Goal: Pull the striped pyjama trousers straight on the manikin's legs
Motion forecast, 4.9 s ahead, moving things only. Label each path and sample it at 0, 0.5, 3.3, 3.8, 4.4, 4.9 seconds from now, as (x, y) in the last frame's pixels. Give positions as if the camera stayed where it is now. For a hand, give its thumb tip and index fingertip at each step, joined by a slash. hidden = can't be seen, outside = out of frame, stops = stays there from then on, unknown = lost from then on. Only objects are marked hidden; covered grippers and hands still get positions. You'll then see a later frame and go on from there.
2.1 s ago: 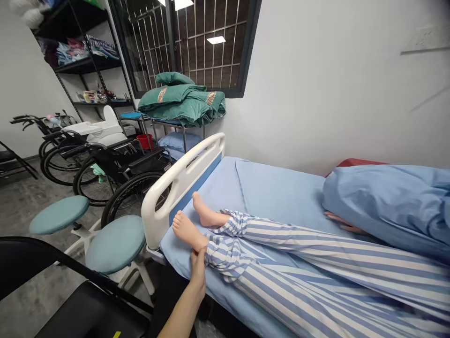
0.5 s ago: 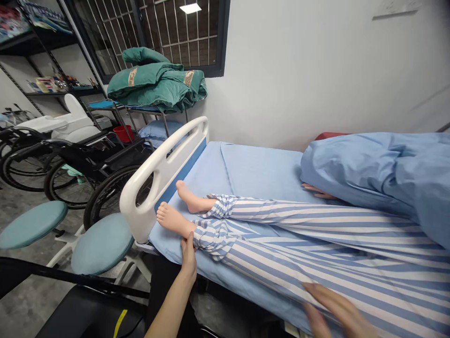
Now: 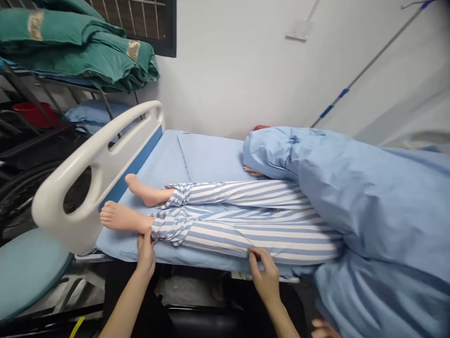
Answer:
left hand: (150, 227)/(150, 224) (152, 226)/(150, 223) (49, 231)/(64, 220) (42, 234)/(52, 225) (42, 239)/(55, 229) (125, 234)/(104, 233)
right hand: (252, 256)/(249, 251) (268, 284)/(272, 281) (246, 266)/(238, 263) unknown

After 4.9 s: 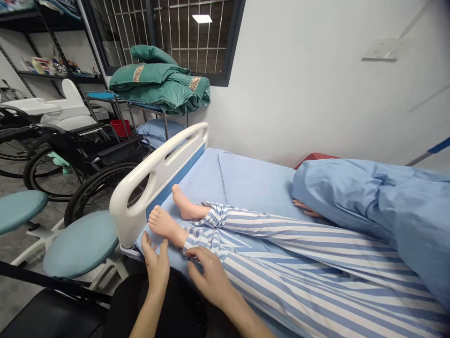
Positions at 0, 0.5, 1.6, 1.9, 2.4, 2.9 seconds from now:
left hand: (164, 239)/(147, 232) (164, 240)/(153, 231) (182, 197)/(177, 185) (181, 191)/(181, 193) stops
right hand: (191, 262)/(184, 255) (171, 244)/(177, 231) unknown

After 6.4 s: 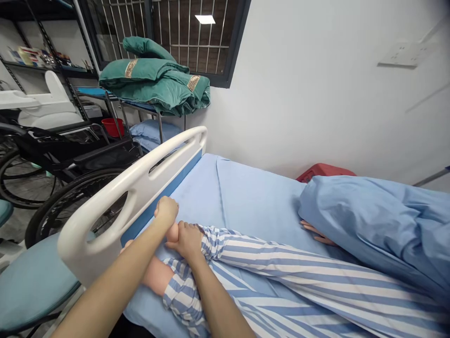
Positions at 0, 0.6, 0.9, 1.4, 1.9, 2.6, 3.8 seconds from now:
manikin's left foot: (153, 274) (153, 274) (153, 274) (153, 274) (153, 274) (153, 274) (143, 268)
manikin's right foot: (172, 232) (171, 233) (174, 232) (174, 236) (170, 234) (174, 233) (169, 245)
left hand: (172, 211)/(172, 214) (166, 210)/(161, 210) (168, 209)/(165, 211) (172, 211)/(171, 214) (163, 215)/(158, 207) (173, 212)/(171, 215) (148, 236)/(144, 239)
right hand: (167, 245)/(180, 232) (165, 246)/(181, 229) (166, 245)/(180, 230) (167, 242)/(181, 229) (166, 245)/(181, 230) (166, 244)/(181, 230) (146, 295)/(160, 261)

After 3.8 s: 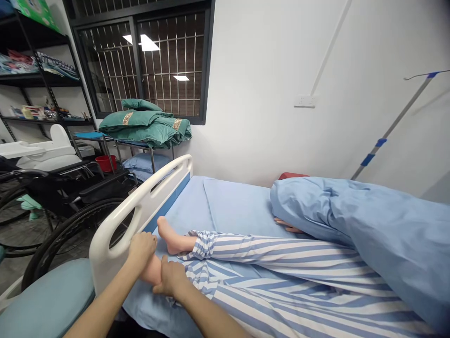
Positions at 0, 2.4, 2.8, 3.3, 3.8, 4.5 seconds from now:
manikin's right foot: (172, 238) (172, 238) (172, 238) (172, 238) (167, 229) (167, 228)
left hand: (154, 239)/(150, 244) (143, 244)/(143, 249) (152, 245)/(149, 251) (145, 242)/(146, 247) (163, 240)/(161, 245) (169, 236)/(162, 239)
right hand: (154, 294)/(164, 265) (153, 293)/(164, 266) (153, 291)/(164, 269) (167, 257)/(170, 250) (168, 249)/(176, 238) (169, 253)/(178, 236)

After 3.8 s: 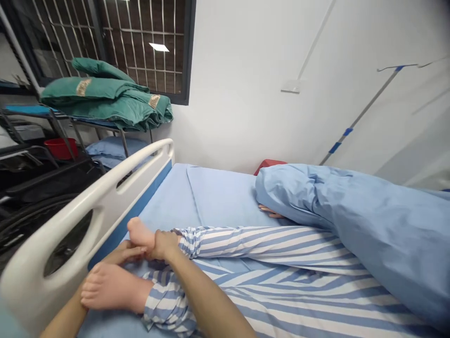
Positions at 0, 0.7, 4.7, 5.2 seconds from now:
left hand: (137, 248)/(134, 253) (145, 240)/(137, 244) unknown
right hand: (145, 257)/(155, 240) (147, 259)/(158, 237) (129, 311)/(133, 274) (128, 308)/(133, 278)

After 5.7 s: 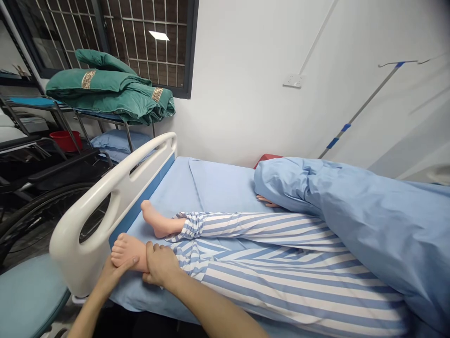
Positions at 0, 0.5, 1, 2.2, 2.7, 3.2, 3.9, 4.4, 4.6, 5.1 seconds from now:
striped pyjama trousers: (269, 252) (269, 252) (269, 252) (264, 241) (267, 239) (262, 242) (255, 240) stops
right hand: (145, 276)/(148, 249) (144, 276)/(149, 250) (132, 273)/(141, 247) (205, 218)/(203, 213) (203, 218)/(203, 215) (205, 217)/(204, 216) (190, 207)/(191, 218) (191, 209)/(192, 214) (202, 204)/(203, 213) (212, 204)/(214, 212)

